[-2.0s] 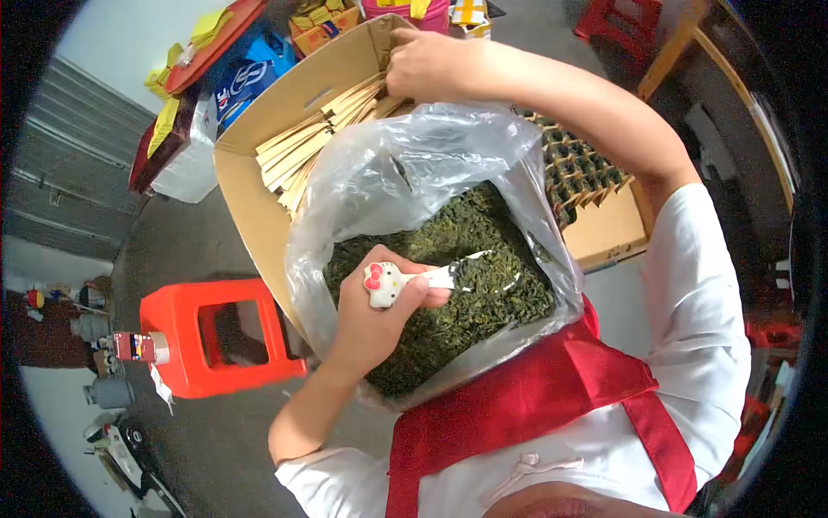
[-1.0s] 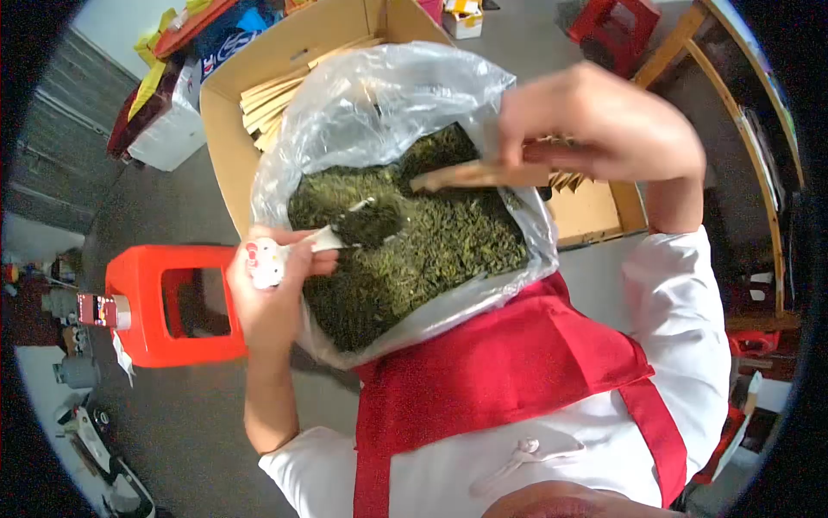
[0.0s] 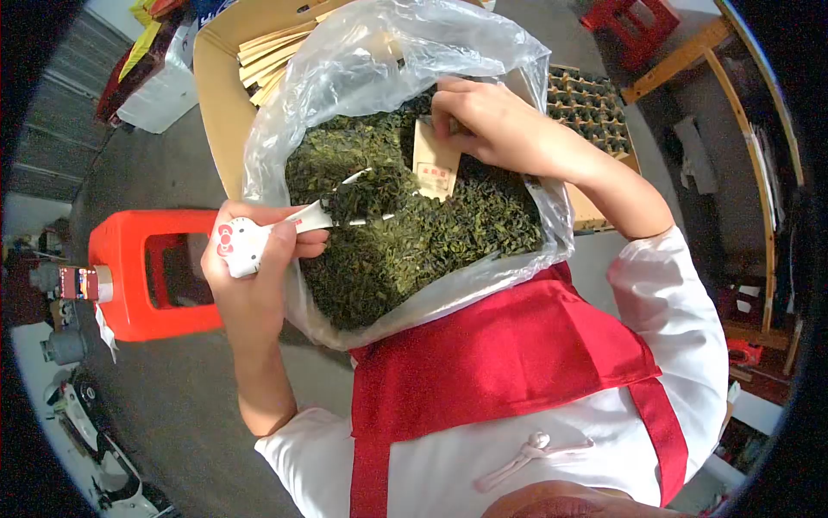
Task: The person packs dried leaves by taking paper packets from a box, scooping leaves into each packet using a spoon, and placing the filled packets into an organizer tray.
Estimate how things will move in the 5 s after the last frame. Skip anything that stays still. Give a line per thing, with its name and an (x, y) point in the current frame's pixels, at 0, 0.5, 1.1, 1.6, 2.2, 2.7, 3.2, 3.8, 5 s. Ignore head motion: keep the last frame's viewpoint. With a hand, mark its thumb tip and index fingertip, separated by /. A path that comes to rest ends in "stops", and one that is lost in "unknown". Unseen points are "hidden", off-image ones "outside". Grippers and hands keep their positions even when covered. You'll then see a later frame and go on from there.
white Hello Kitty spoon: (308, 219) (303, 216) (334, 211) (398, 188) (446, 172) (441, 153) (388, 199) (387, 232) (380, 201)
kraft paper packet: (436, 161) (439, 147) (439, 196) (456, 192) (458, 200) (461, 191) (454, 183) (458, 178) (471, 170)
left hand: (283, 219)/(279, 216) (279, 217)/(275, 214) (317, 208)/(313, 207) (408, 198)/(384, 186) (463, 184)/(435, 163) (451, 161)/(421, 144) (399, 204)/(372, 182) (379, 236)/(365, 227) (376, 218)/(345, 207)
right hand: (454, 136)/(448, 121) (456, 135)/(443, 113) (460, 216)/(458, 199) (475, 216)/(471, 199) (470, 220)/(466, 199) (474, 208)/(470, 187) (480, 199)/(459, 159) (483, 195)/(461, 155) (486, 191)/(480, 143)

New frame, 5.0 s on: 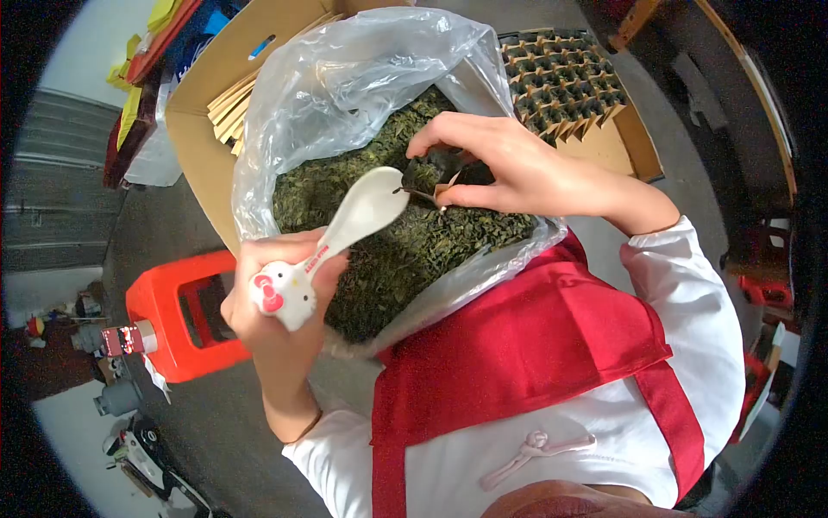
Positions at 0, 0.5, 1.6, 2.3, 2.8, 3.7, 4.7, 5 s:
white Hello Kitty spoon: (336, 237) (358, 248) (337, 246) (354, 230) (435, 193) hidden (365, 216) (322, 244)
kraft paper packet: (431, 177) (433, 183) (569, 145) (561, 135) hidden hidden hidden hidden
kraft paper packet: hidden hidden hidden hidden hidden hidden outside (433, 85)
left hand: (336, 253)/(306, 250) (377, 284)/(344, 264) (343, 284)/(297, 271) (355, 246)/(338, 231) (431, 197)/(423, 191) unknown
right hand: (448, 196)/(427, 152) (444, 196)/(424, 154) (558, 153)/(569, 130) (570, 142)/(585, 118) outside unknown

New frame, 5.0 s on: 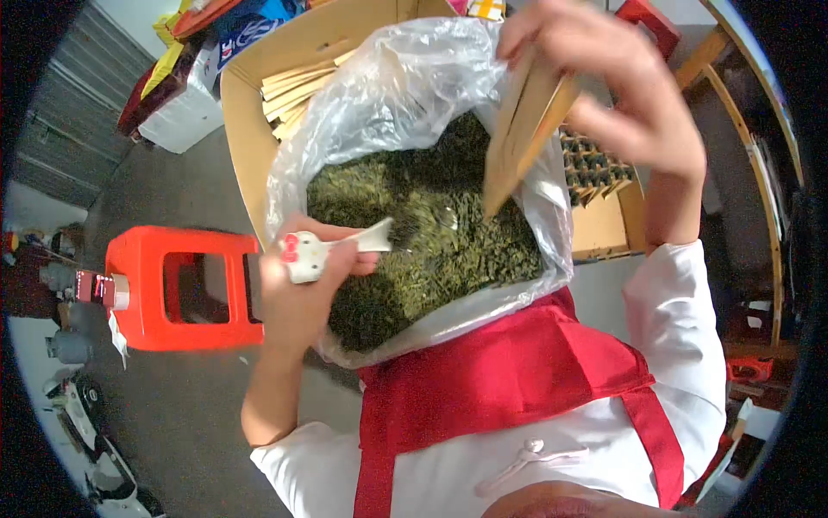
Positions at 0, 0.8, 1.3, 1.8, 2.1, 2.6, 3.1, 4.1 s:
white Hello Kitty spoon: (362, 241) (368, 244) (404, 219) (447, 201) (448, 201) (479, 227) (416, 221) (397, 231)
kraft paper packet: (524, 129) (469, 240) (476, 241) (480, 241) (480, 242) (495, 234) (499, 238) (593, 204)
left hand: (350, 242)/(343, 237) (351, 244)/(344, 241) (421, 218)/(399, 213) (464, 202)/(433, 195) (463, 207)/(436, 195) (480, 228)/(464, 212) (417, 225)/(399, 222) (382, 224)/(365, 228)
right hand: (540, 91)/(520, 62) (485, 262)/(474, 227) (481, 257)/(477, 228) (478, 257)/(484, 233) (484, 255)/(484, 234) (492, 249)/(483, 215) (507, 250)/(496, 214) (585, 213)/(598, 197)

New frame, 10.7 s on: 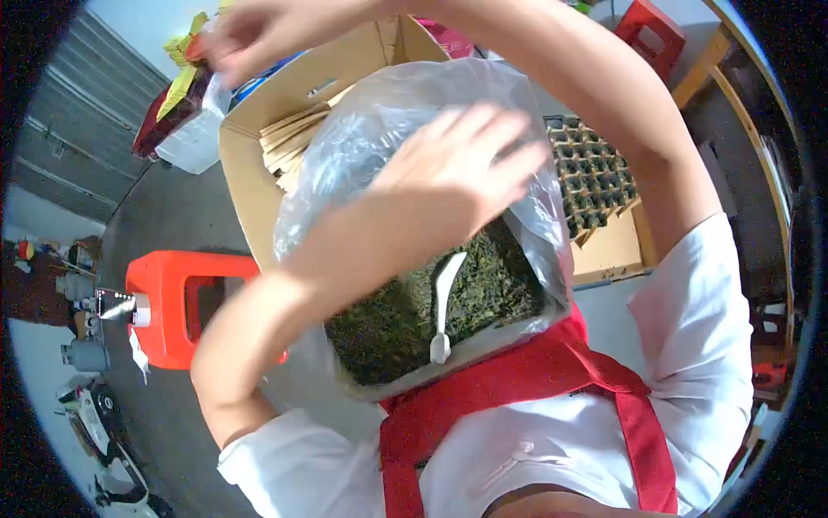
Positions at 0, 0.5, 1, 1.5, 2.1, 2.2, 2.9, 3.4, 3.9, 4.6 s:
white Hello Kitty spoon: (442, 298) (434, 301) (424, 265) (439, 246) (433, 268) (425, 273) (411, 252) (410, 245) (430, 282) (404, 274)
kraft paper packet: hidden hidden hidden (556, 189) (487, 225) (486, 218) (478, 255) (480, 257) (476, 253) (485, 258)
left hand: (491, 216)/(512, 179) (433, 318)/(438, 310) (428, 279)/(421, 269) (437, 263)/(443, 244) (422, 268)/(433, 260) (407, 271)/(419, 265) (417, 245)/(414, 240) (421, 235)/(405, 238) (421, 276)/(427, 277) (374, 261)/(382, 261)
right hand: (230, 112)/(257, 87) (350, 114)/(335, 110) (363, 85)/(362, 81) (539, 222)/(540, 165) (494, 253)/(506, 233) (489, 253)/(505, 230) (475, 280)/(479, 242) (478, 289)/(493, 248) (492, 278)/(484, 251) (487, 283)/(484, 236)

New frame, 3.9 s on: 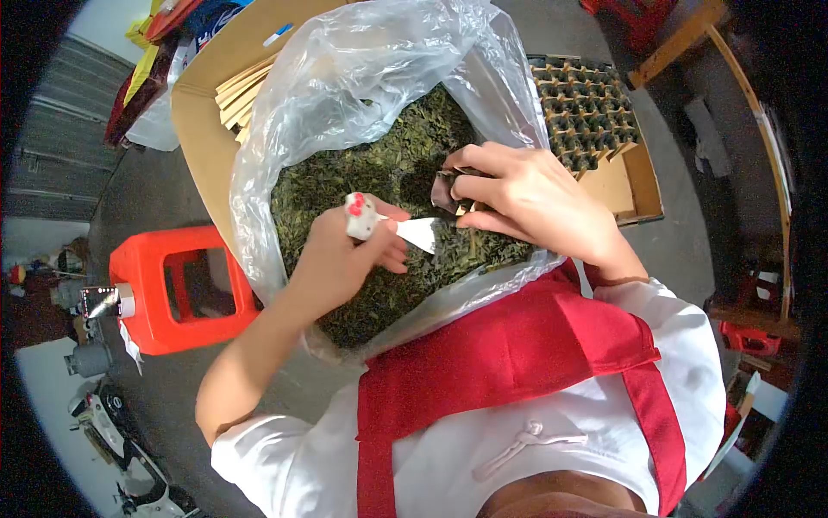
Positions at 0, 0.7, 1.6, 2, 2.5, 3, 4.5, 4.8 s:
white Hello Kitty spoon: (400, 228) (358, 218) (388, 226) (359, 229) (354, 218) (365, 223) (417, 190) (417, 191)
kraft paper packet: (452, 192) (461, 197) (455, 196) (468, 203) (653, 148) (609, 171) hidden hidden
left hand: (391, 222)/(400, 223) (327, 207)/(339, 207) (381, 257)/(390, 222) (332, 262)/(319, 238) (321, 238)/(311, 218) (333, 243)/(326, 223) (409, 188)/(423, 183) (404, 190)/(420, 185)
right hand: (472, 220)/(461, 189) (465, 225)/(458, 171) (478, 220)/(462, 169) (472, 233)/(467, 180) (636, 166)/(659, 126) (600, 181)/(614, 157) (319, 45)/(298, 48) (315, 37)/(303, 41)

